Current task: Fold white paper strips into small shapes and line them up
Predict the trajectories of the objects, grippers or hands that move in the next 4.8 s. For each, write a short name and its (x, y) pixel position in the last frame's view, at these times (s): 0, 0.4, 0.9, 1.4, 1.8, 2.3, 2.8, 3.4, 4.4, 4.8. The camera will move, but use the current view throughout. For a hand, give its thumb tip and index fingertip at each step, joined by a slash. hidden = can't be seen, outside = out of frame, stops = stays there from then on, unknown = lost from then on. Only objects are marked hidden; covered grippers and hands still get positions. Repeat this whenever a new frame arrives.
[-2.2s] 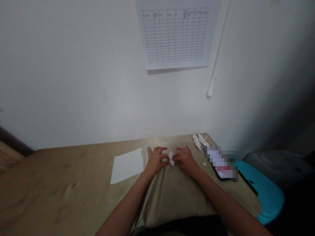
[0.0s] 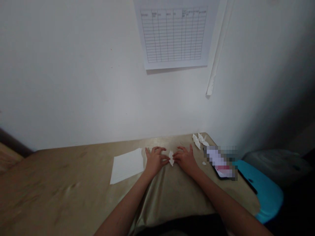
small white folded paper crane: (171, 158) (171, 158) (171, 160) (171, 159) (172, 157) (174, 152) (172, 155) (173, 160) stops
left hand: (168, 162)/(170, 160) (168, 163)/(168, 161) (168, 159)/(167, 161) (169, 161)/(168, 157) (169, 159)/(169, 157) (168, 158)/(168, 156) (167, 158)/(167, 158) (170, 160)/(169, 157) (171, 161)/(171, 154) (171, 161)/(171, 154)
right hand: (175, 159)/(172, 160) (175, 159)/(173, 161) (174, 159)/(173, 161) (173, 161)/(173, 155) (175, 159)/(171, 154) (181, 153)/(176, 150) (176, 160)/(174, 158) (176, 159)/(172, 157) (176, 159)/(174, 152) (176, 159)/(175, 153)

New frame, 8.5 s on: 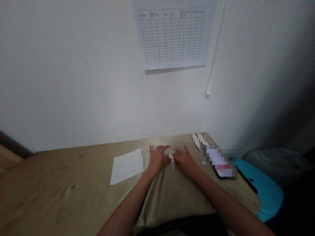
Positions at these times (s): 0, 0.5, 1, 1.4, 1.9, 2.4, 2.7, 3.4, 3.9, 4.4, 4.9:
left hand: (170, 163)/(171, 161) (170, 162)/(172, 160) (170, 162)/(172, 160) (170, 161)/(172, 160) (170, 162)/(171, 159) (170, 162)/(171, 161) (172, 163)/(171, 161) (170, 161)/(170, 156) (170, 160)/(170, 154) unknown
right hand: (175, 161)/(172, 161) (176, 161)/(172, 159) (175, 161)/(171, 159) (176, 159)/(172, 157) (177, 160)/(172, 158) (176, 160)/(172, 160) (175, 159)/(172, 160) (176, 158)/(175, 157) (176, 159)/(174, 154) (177, 156)/(175, 152) (175, 154)/(173, 153)

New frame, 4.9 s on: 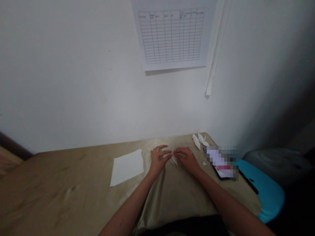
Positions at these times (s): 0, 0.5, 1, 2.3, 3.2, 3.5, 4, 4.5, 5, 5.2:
small white folded paper crane: (174, 158) (174, 154) (174, 154) (173, 159) (173, 159) (173, 161) (174, 163) (173, 165) stops
left hand: (170, 155)/(171, 153) (173, 156)/(173, 153) (173, 157)/(173, 155) (171, 157)/(171, 157) (171, 157)/(172, 157) (170, 159)/(172, 157) stops
right hand: (176, 155)/(173, 154) (175, 155)/(174, 153) (175, 154)/(175, 153) (174, 157)/(173, 157) (175, 157)/(175, 158) (175, 157)/(175, 158) (177, 158)/(176, 158) (176, 159)/(175, 159) stops

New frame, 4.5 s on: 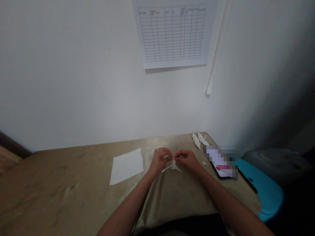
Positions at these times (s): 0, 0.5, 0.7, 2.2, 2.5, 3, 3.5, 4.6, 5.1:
small white folded paper crane: (173, 165) (173, 164) (174, 166) (175, 161) (175, 162) (175, 162) (179, 162) (175, 158) (173, 151)
left hand: (172, 158)/(172, 158) (172, 158)/(171, 158) (172, 159)/(172, 159) (172, 155)/(171, 154) (172, 155)/(171, 155) (172, 155)/(171, 155) (174, 156)/(173, 156) (170, 153)/(169, 153) (168, 151)/(167, 152)
right hand: (175, 159)/(175, 159) (174, 159)/(174, 158) (173, 160)/(173, 160) (174, 155)/(175, 156) (174, 155)/(175, 157) (174, 155)/(175, 155) (175, 155)/(175, 154) (175, 154)/(176, 151) (174, 156)/(176, 156)

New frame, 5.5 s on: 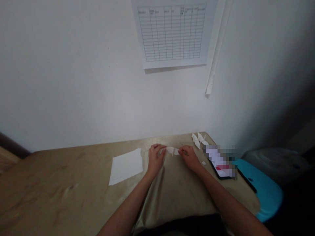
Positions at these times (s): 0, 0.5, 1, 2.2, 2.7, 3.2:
small white folded paper crane: (172, 151) (171, 156) (171, 156) (173, 159) stops
left hand: (165, 149)/(166, 147) (167, 152)/(166, 154) (168, 154)/(167, 154) unknown
right hand: (179, 151)/(178, 153) (175, 155)/(176, 156) stops

